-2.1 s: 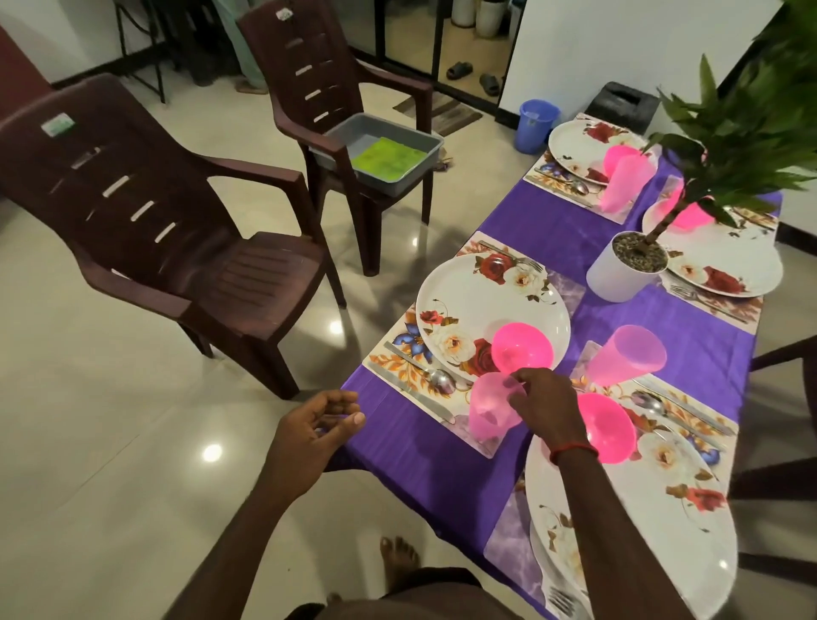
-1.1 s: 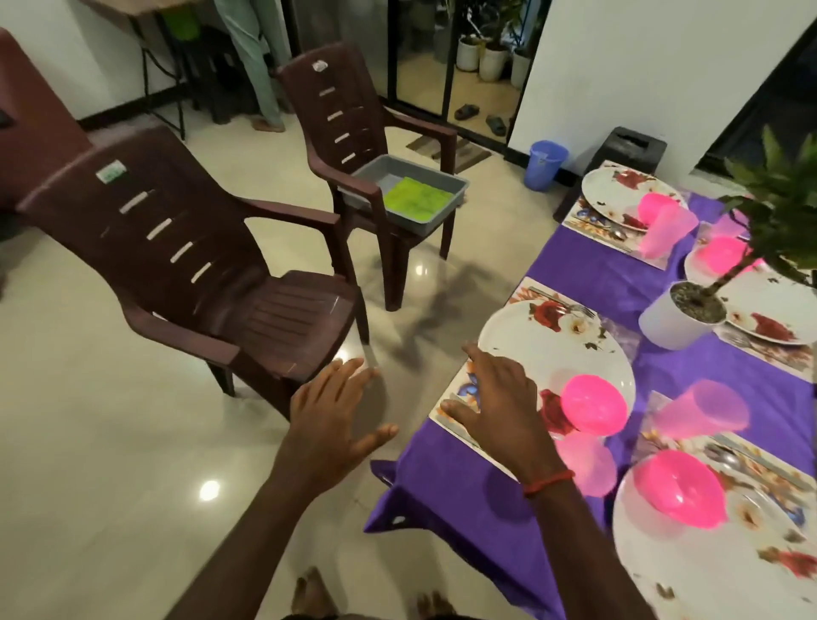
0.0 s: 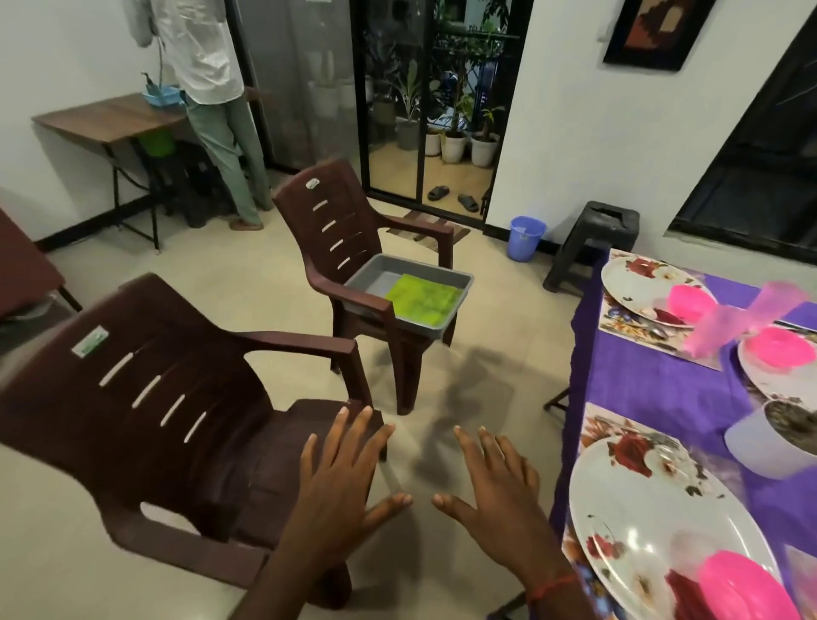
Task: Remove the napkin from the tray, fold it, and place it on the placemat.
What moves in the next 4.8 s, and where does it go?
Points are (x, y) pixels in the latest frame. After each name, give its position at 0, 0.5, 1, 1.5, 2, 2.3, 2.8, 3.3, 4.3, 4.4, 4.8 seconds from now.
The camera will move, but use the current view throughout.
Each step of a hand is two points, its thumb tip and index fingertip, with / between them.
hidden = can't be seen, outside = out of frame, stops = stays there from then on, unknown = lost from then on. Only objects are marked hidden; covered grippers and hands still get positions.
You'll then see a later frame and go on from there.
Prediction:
lime green napkin: (423, 299) (423, 299) (423, 299) (423, 299) (423, 299) (423, 299) (423, 299) (423, 299) (422, 300) (422, 299) (417, 270)
left hand: (410, 491)/(388, 424) (425, 406)/(409, 359) (435, 320)/(423, 287) (445, 293)/(433, 269) (459, 260)/(447, 243) (451, 247)/(437, 238) (420, 262)/(409, 254) (400, 289)/(399, 285) (402, 301)/(402, 300) (401, 301)/(401, 299) (401, 278)/(400, 275)
right hand: (434, 487)/(460, 421) (430, 409)/(454, 358) (435, 332)/(454, 294) (450, 298)/(465, 268) (467, 264)/(473, 244) (462, 259)/(468, 245) (442, 268)/(447, 266) (432, 292)/(435, 294) (436, 309)/(437, 311) (436, 308)/(437, 309) (439, 277)/(441, 274)

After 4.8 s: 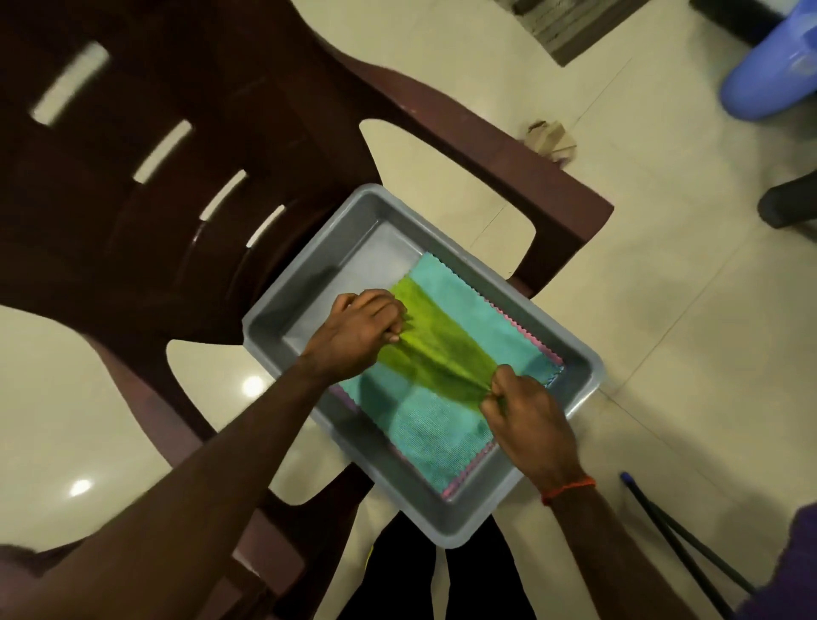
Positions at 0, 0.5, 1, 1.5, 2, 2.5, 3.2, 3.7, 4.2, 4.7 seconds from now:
lime green napkin: (438, 348) (621, 445) hidden hidden hidden hidden hidden hidden hidden hidden
left hand: (396, 336)/(395, 331) (453, 268)/(444, 267) unknown
right hand: (495, 399)/(502, 398) (768, 484)/outside unknown

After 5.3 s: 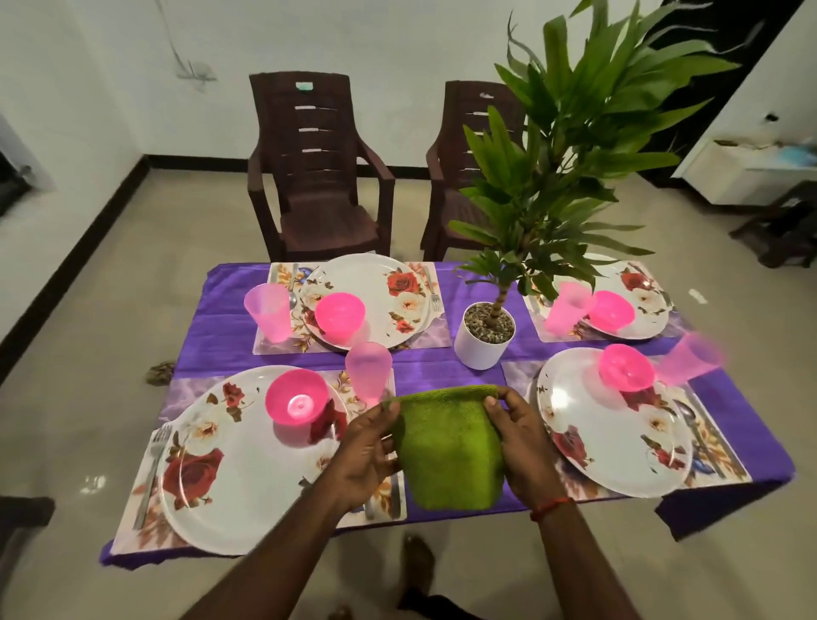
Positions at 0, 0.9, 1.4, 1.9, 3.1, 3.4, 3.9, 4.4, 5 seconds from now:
lime green napkin: (448, 446) (446, 397) (429, 386) stops
left hand: (402, 407)/(415, 407) (427, 419)/(415, 395) (429, 408)/(416, 396) (425, 417)/(404, 398) (429, 419)/(400, 394) (428, 426)/(400, 405) (416, 492)/(375, 462) (366, 558)/(292, 557) outside
right hand: (485, 399)/(478, 397) (470, 391)/(464, 356) (443, 387)/(439, 362) (446, 394)/(444, 372) (426, 413)/(417, 381) (423, 423)/(419, 393) (409, 492)/(394, 448) (363, 556)/(326, 513) outside

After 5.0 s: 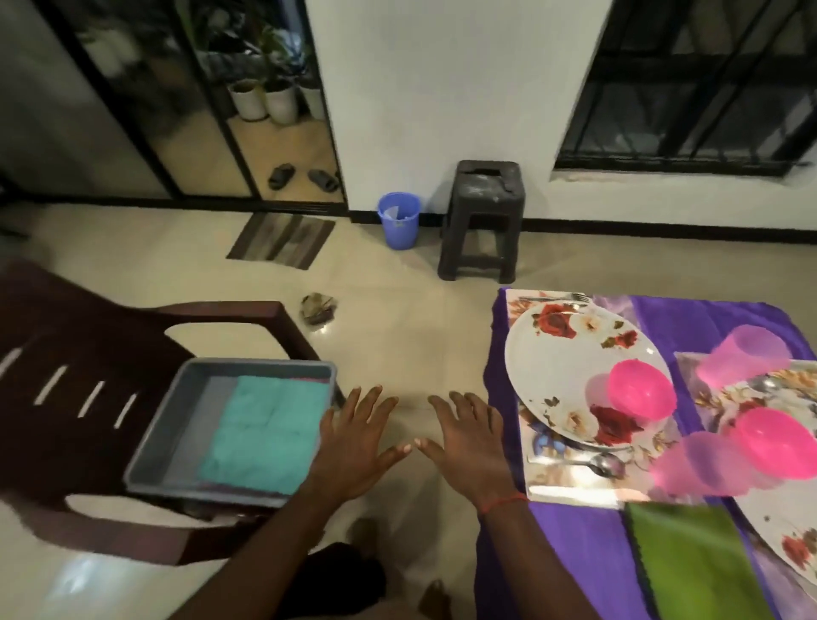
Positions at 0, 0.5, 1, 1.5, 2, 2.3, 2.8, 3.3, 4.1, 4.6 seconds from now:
teal napkin: (266, 432) (266, 432) (266, 432) (266, 432) (266, 432) (263, 430) (263, 431) (246, 415) (196, 336) (224, 299)
left hand: (411, 442)/(394, 396) (326, 426)/(302, 397) (277, 426)/(256, 408) (241, 434)/(220, 429) (248, 437)/(242, 443) (261, 441)/(255, 444) (259, 442)/(260, 447) (240, 426)/(242, 431) (146, 355)/(153, 356) (140, 342)/(146, 331)
right hand: (417, 435)/(431, 398) (336, 414)/(340, 379) (294, 405)/(297, 377) (268, 404)/(269, 387) (268, 406)/(263, 402) (275, 420)/(268, 419) (274, 421)/(269, 420) (258, 400)/(256, 403) (225, 310)/(233, 306) (278, 254)/(261, 247)

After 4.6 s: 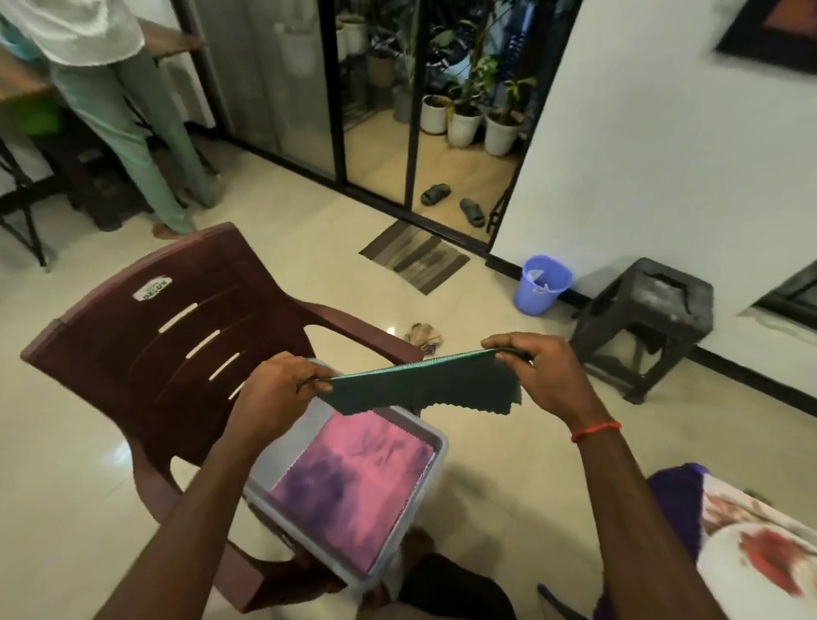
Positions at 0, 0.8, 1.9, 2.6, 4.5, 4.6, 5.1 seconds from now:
teal napkin: (424, 385) (544, 394) (687, 341) (706, 355) (716, 231) (715, 235) (762, 241)
left hand: (321, 385)/(330, 376) (435, 337)/(443, 337) (620, 262)/(611, 269) (618, 274)/(622, 287) unknown
right hand: (499, 358)/(484, 343) (649, 392)/(657, 369) (799, 347)/outside outside (759, 193)/(765, 190) (759, 194)/(764, 191) (803, 211)/(797, 212)

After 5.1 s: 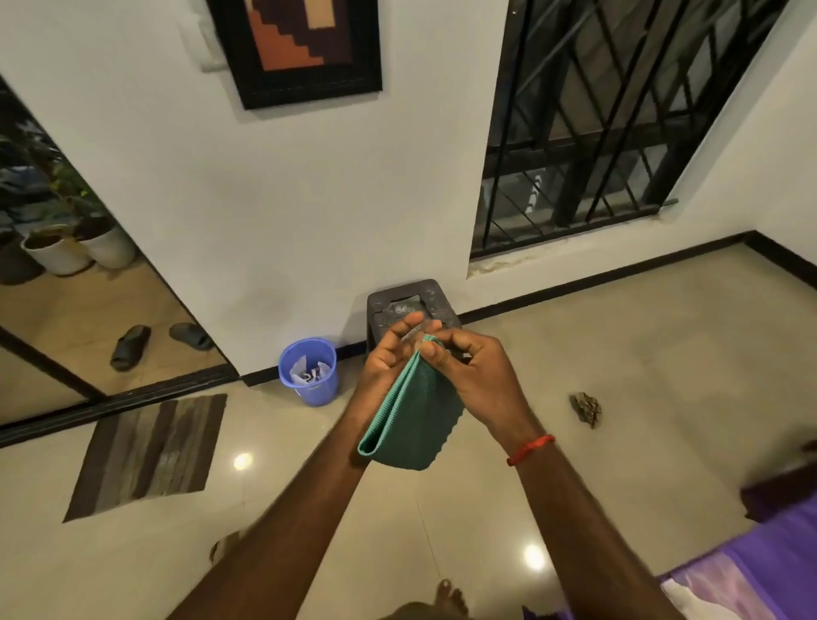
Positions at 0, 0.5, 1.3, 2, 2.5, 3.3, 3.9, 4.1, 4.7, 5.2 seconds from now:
teal napkin: (414, 410) (472, 337) (530, 287) (689, 282) (772, 344) outside outside outside outside outside
right hand: (422, 344)/(419, 337) (499, 280)/(498, 297) (561, 264)/(571, 264) (750, 285)/(752, 289) outside outside outside (815, 583)/outside outside outside

